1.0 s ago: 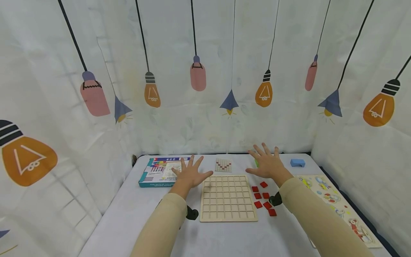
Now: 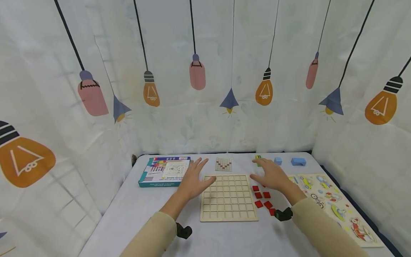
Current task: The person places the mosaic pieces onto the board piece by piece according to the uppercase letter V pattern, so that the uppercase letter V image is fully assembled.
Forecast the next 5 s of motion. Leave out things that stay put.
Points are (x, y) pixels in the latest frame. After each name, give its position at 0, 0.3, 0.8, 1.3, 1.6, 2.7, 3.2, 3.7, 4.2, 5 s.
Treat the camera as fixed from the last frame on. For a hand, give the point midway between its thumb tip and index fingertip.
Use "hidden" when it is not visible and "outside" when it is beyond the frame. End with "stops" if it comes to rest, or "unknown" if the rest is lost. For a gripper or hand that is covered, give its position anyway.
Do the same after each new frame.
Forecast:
red square mosaic tile: (264, 184) (264, 184) (264, 184) (264, 184) (264, 184) (264, 182) (260, 182) (254, 182) (250, 186) (238, 196)
left hand: (206, 169) (206, 173) (209, 188) (206, 197) (203, 201) (201, 207) (201, 207) unknown
right hand: (246, 169) (250, 171) (257, 178) (258, 184) (257, 185) (257, 185) (253, 184) (246, 185) (242, 189) (229, 200)

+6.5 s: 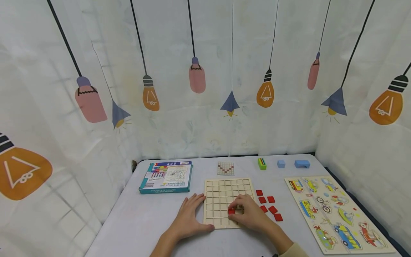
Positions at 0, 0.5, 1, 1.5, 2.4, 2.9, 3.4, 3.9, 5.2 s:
red square mosaic tile: (264, 209) (264, 209) (264, 209) (264, 209) (264, 209) (263, 209) (263, 209) (263, 207) (251, 203)
right hand: (221, 216) (222, 216) (229, 211) (242, 206) (255, 207) (256, 213) (255, 214) (255, 211) (242, 207)

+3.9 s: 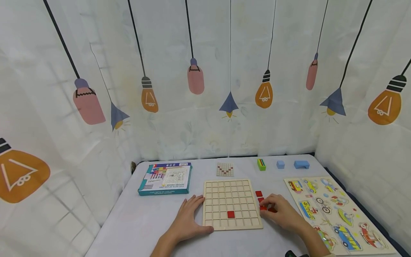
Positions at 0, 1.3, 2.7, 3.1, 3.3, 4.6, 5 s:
red square mosaic tile: (263, 208) (250, 204) (230, 207) (226, 207) (225, 206) stops
right hand: (254, 212) (241, 208) (220, 213) (216, 211) (215, 210) (215, 210) (219, 210)

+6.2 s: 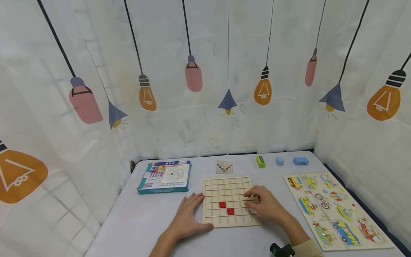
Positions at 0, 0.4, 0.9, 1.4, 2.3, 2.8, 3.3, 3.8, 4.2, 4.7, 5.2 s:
red square mosaic tile: (261, 197) (261, 197) (261, 197) (261, 197) (259, 197) (252, 198) (246, 199) (241, 200) (237, 201) (230, 200) (223, 199)
right hand: (238, 202) (248, 198) (253, 199) (253, 200) (251, 200) (244, 202) (238, 203) (232, 204) (228, 205) (222, 203) (214, 202)

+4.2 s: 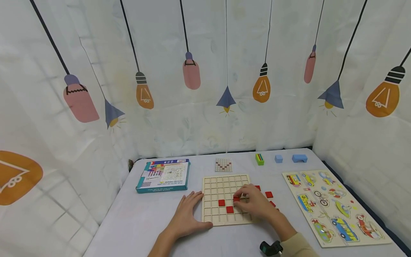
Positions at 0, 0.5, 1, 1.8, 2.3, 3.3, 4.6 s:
red square mosaic tile: (236, 199) (230, 198) (222, 197) (215, 196) stops
right hand: (227, 203) (221, 202) (214, 201) (205, 199) (205, 199) (212, 201) (232, 196)

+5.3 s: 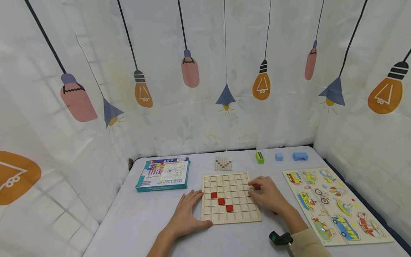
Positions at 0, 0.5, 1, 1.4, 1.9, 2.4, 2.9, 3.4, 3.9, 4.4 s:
red square mosaic tile: (257, 187) (257, 187) (257, 187) (257, 187) (257, 186) (257, 187) (251, 190) (245, 191) (236, 190) (226, 188)
right hand: (243, 191) (249, 188) (251, 188) (250, 190) (250, 189) (249, 191) (243, 194) (236, 195) (228, 194) (217, 192)

